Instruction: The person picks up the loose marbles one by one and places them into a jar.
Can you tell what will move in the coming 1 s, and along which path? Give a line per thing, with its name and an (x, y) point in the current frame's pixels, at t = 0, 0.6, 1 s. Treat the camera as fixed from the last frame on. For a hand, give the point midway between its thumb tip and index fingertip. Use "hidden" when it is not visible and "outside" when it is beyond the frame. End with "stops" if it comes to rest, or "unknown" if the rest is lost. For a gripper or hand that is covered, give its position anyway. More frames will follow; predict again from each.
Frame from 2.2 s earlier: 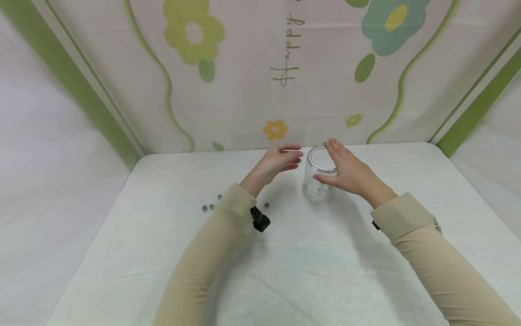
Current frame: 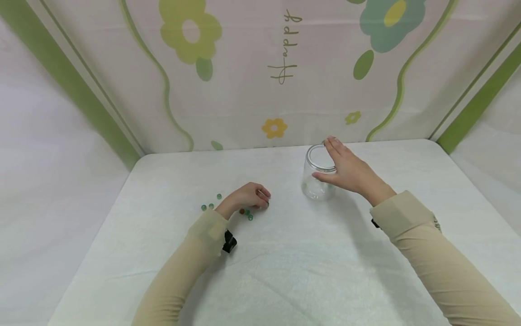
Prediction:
brownish glass marble: (266, 204) (274, 194) (284, 178)
left hand: (269, 203) (275, 191) (283, 176)

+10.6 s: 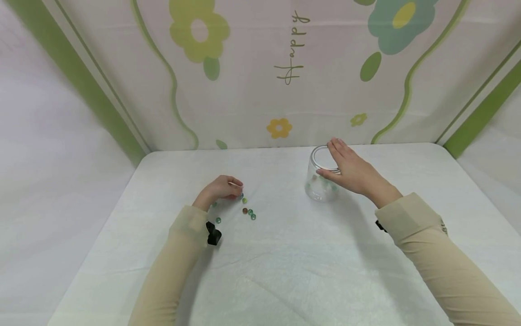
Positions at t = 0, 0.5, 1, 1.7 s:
blue glass marble: (242, 195) (243, 194) (245, 188) (267, 161)
left hand: (241, 190) (242, 192) (245, 183) (265, 157)

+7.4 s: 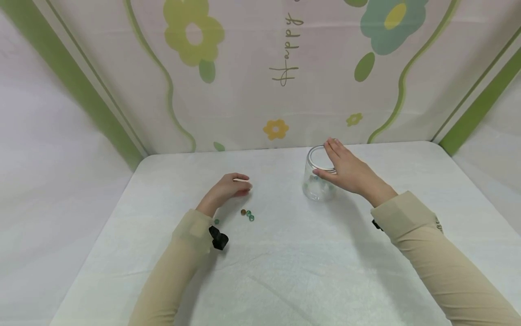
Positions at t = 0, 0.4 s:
yellow glass marble: (251, 187) (267, 171)
left hand: (249, 183) (263, 168)

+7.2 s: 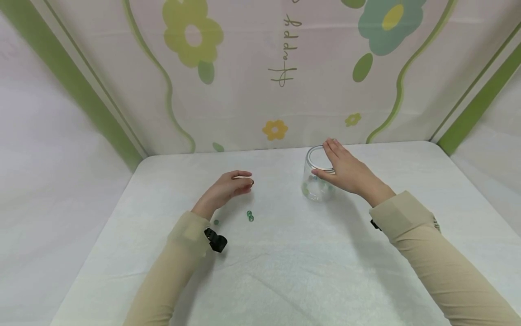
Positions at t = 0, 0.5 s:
red-brown glass marble: (252, 182) (272, 168)
left hand: (250, 179) (269, 165)

